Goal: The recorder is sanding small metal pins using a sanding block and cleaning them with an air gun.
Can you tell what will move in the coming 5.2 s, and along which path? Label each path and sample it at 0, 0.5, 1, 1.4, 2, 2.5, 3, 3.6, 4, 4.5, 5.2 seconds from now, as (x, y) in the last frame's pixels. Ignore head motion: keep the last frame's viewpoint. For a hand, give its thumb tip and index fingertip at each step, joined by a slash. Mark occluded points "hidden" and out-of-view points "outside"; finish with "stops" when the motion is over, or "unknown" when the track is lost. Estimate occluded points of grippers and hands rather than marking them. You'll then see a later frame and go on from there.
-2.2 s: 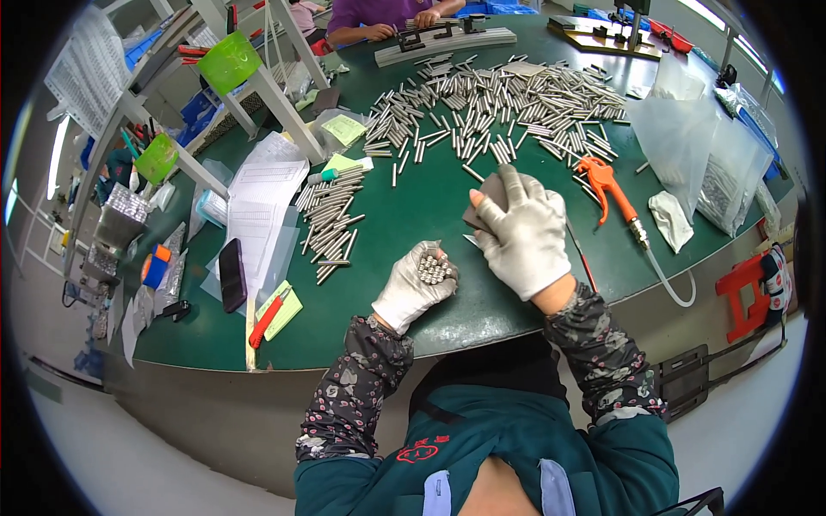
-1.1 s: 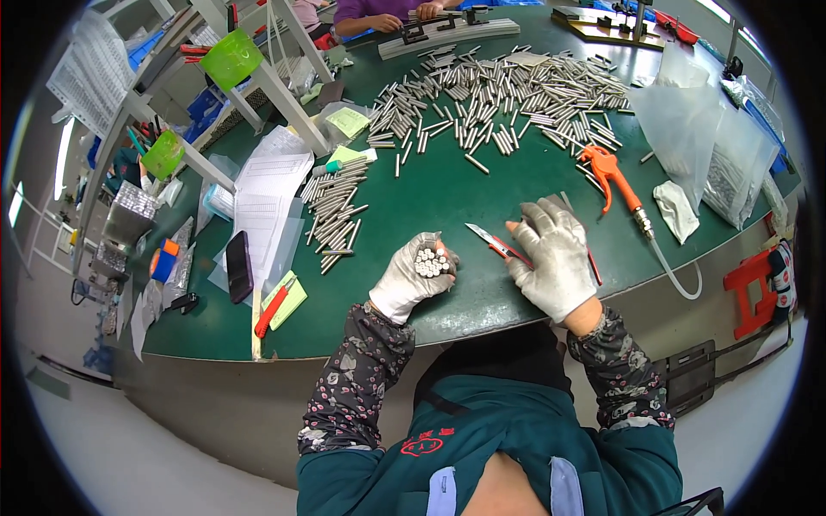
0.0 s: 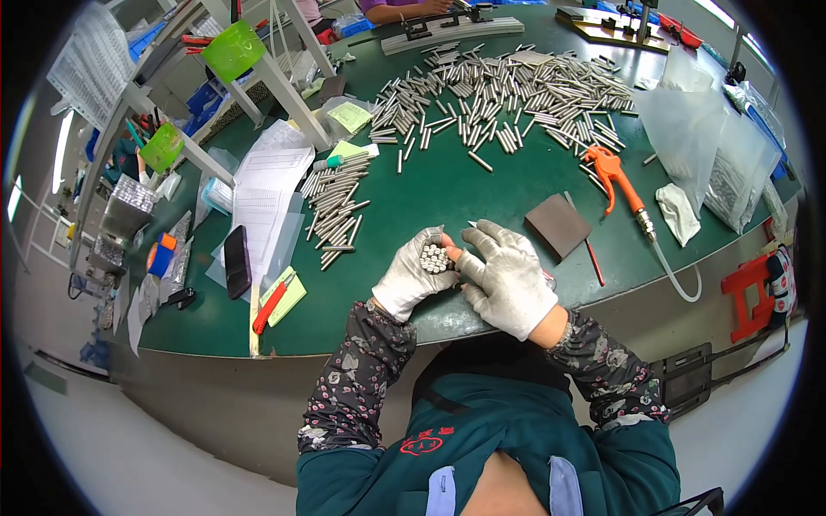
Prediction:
brown sanding block: (558, 226) (558, 226) (558, 226) (547, 222) (470, 242) (467, 226) (509, 202) (548, 222) stops
left hand: (459, 280)/(449, 241) (464, 277)/(455, 234) (464, 280)/(455, 238) (459, 280)/(451, 240) (459, 278)/(454, 240) (457, 280)/(453, 237) (457, 278)/(450, 238) (460, 279)/(449, 245) (463, 277)/(448, 216) (463, 269)/(433, 202) (463, 273)/(431, 203)
right hand: (470, 282)/(454, 252) (446, 273)/(440, 258) (455, 259)/(451, 242) (534, 247)/(540, 200) (467, 271)/(443, 239) (470, 266)/(443, 233) (510, 227)/(504, 190) (474, 284)/(458, 251) (469, 296)/(451, 260) (468, 290)/(453, 255) (465, 299)/(448, 260)

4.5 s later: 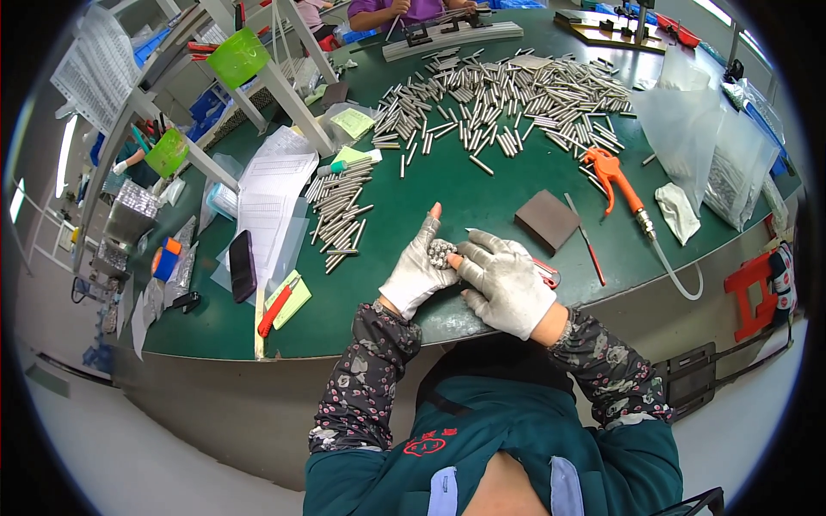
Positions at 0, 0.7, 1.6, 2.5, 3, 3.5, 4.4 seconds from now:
bundle of metal pins: (440, 253) (438, 258) (432, 259) (611, 123) (678, 145) (668, 161) hidden
translucent plastic bag: (679, 139) (679, 139) (679, 139) (678, 116) (698, 156) (679, 164) (707, 163)
left hand: (465, 271)/(435, 205) (465, 274)/(433, 206) (452, 269)/(437, 224) (622, 99)/(612, 86) (688, 159)/(686, 140) (662, 179)/(676, 170) (697, 154)/(706, 149)
right hand: (470, 292)/(455, 257) (468, 301)/(450, 262) (479, 303)/(460, 272) (694, 139)/(694, 131) (702, 167)/(700, 153) (692, 187)/(697, 168) (737, 156)/(734, 151)

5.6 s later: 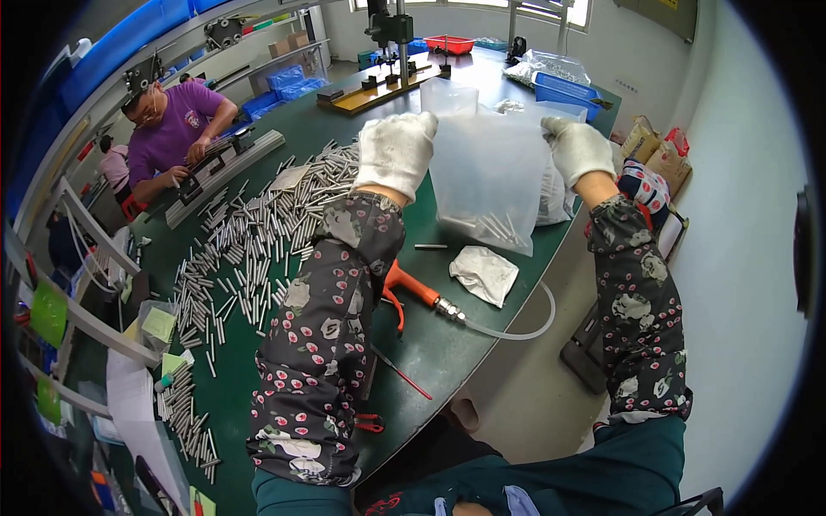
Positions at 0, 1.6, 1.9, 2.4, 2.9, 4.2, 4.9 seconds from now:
brown sanding block: (368, 377) (368, 377) (368, 377) (368, 377) (368, 377) (195, 368) (156, 369)
orange air gun: (404, 283) (423, 231) (424, 243) (417, 244) stops
red utility knife: (368, 422) (368, 422) (349, 422) (348, 423) (248, 413) (204, 424) (204, 424)
thin red-handled file: (401, 373) (401, 373) (401, 373) (401, 373) (456, 324) (469, 269) (469, 269)
single metal pin: (430, 246) (430, 246) (430, 246) (428, 344) hidden (359, 290) (357, 292)
left hand: (422, 133)/(423, 131) (309, 450)/(297, 423) (340, 436)/(338, 411) (339, 421)/(340, 404) (238, 414)/(234, 399) (213, 373)/(185, 353) (177, 365)/(153, 348)
right hand: (555, 140)/(542, 130) (458, 264)/(462, 254) (444, 288)/(457, 263) (419, 354)/(431, 345) (459, 320)/(467, 314) (383, 299)/(374, 290) (388, 305)/(370, 290)

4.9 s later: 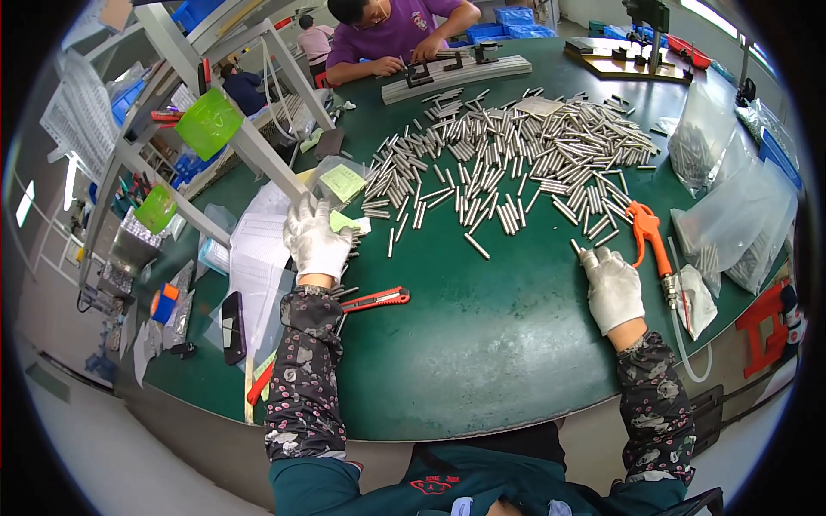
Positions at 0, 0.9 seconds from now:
brown sanding block: (318, 222) (313, 257)
single metal pin: (576, 248) (558, 245)
left hand: (345, 227)/(326, 200) (457, 203)/(439, 182)
right hand: (596, 276)/(588, 252) (566, 219)/(580, 191)

